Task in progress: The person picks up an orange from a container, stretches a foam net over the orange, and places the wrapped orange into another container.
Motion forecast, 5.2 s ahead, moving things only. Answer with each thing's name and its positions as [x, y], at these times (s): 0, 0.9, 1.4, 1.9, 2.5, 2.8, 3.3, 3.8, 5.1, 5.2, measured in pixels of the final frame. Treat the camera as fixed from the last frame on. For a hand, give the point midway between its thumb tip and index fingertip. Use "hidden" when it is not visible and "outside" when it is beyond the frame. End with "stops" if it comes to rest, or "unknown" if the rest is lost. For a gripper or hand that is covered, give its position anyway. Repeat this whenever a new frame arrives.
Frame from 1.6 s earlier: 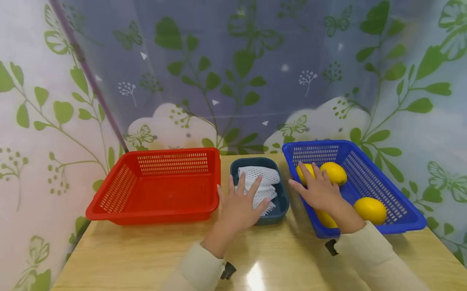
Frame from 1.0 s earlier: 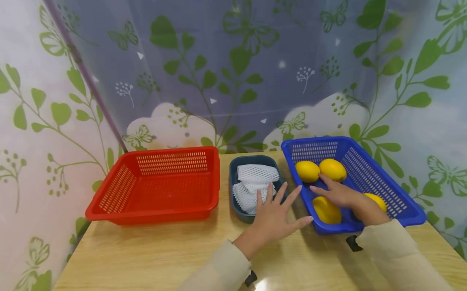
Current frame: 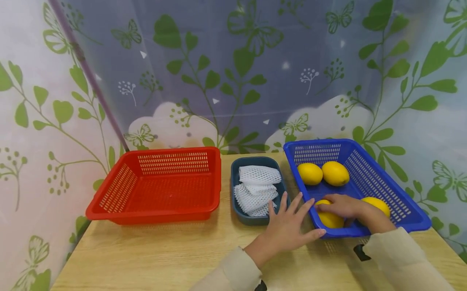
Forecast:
yellow-orange citrus fruit: [331, 213] [330, 195] [316, 185] [278, 191] [251, 205] [250, 207] [249, 207] [253, 222] stops
right hand: [314, 201] [321, 181] [310, 172] [272, 185] [248, 203] [247, 204] [260, 188] [251, 207] [250, 219] [249, 222]

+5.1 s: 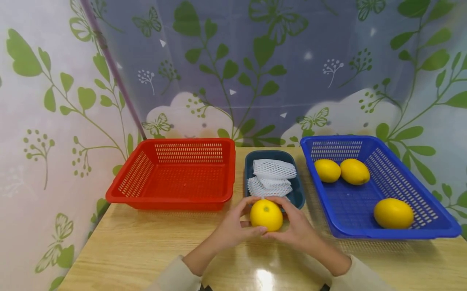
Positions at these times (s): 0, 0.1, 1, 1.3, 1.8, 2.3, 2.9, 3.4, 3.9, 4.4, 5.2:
yellow-orange citrus fruit: [266, 217] [266, 220] [267, 234] [267, 235] [269, 239] stops
white foam net sleeve: [274, 168] [274, 168] [274, 168] [274, 168] [274, 168] [274, 168] [273, 168] [271, 169] [272, 170] [272, 168] [263, 182]
left hand: [262, 210] [262, 213] [265, 226] [265, 226] [267, 231] stops
right hand: [263, 213] [262, 215] [263, 229] [264, 228] [273, 200] [272, 163] [273, 161] [278, 169] [277, 166] [278, 163] [279, 179]

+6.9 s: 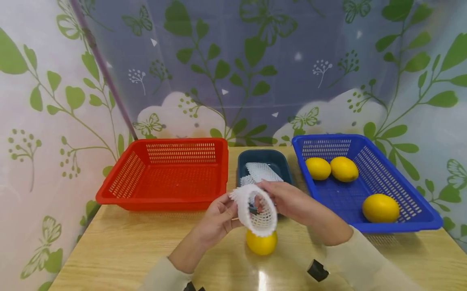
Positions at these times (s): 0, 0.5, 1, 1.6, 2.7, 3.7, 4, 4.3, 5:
yellow-orange citrus fruit: [261, 239] [261, 239] [261, 239] [261, 239] [262, 237] [260, 218] stops
white foam net sleeve: [255, 209] [242, 214] [256, 219] [261, 235] [261, 237] [259, 216] [259, 214] stops
right hand: [254, 185] [256, 195] [264, 206] [274, 222] [272, 226] [268, 205] [268, 203] stops

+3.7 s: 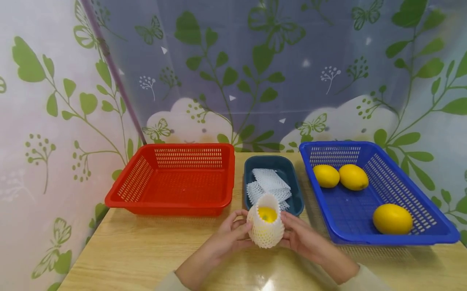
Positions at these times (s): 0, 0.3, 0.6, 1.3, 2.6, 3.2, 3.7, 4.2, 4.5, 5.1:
left hand: [252, 216] [251, 213] [252, 213] [249, 208] stops

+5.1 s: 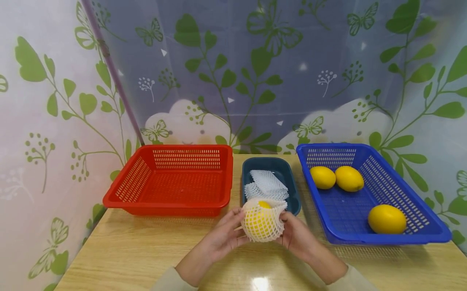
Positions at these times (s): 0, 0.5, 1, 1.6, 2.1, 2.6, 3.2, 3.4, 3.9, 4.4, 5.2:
white foam net sleeve: [263, 220] [263, 219] [264, 222] [265, 223] [264, 222] [261, 222] [255, 222] [255, 224] [258, 226] [259, 227] [262, 230]
left hand: [246, 209] [248, 210] [247, 211] [246, 203] [253, 209] [253, 212] [248, 208] [247, 208] [251, 210] [252, 211] [256, 217]

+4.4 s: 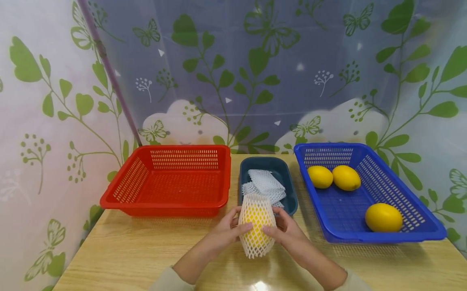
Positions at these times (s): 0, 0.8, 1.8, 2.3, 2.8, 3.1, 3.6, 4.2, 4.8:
yellow-orange citrus fruit: [257, 226] [260, 229] [259, 226] [257, 228] [249, 221] [237, 210] [196, 181] [163, 167] [162, 178]
white foam net sleeve: [257, 226] [260, 229] [259, 226] [257, 228] [249, 221] [237, 210] [196, 180] [164, 167] [164, 177]
left hand: [250, 211] [254, 217] [249, 215] [250, 214] [248, 206] [236, 197] [196, 172] [168, 162] [166, 173]
right hand: [263, 212] [268, 213] [266, 212] [264, 213] [257, 207] [251, 195] [231, 187] [219, 177] [220, 178]

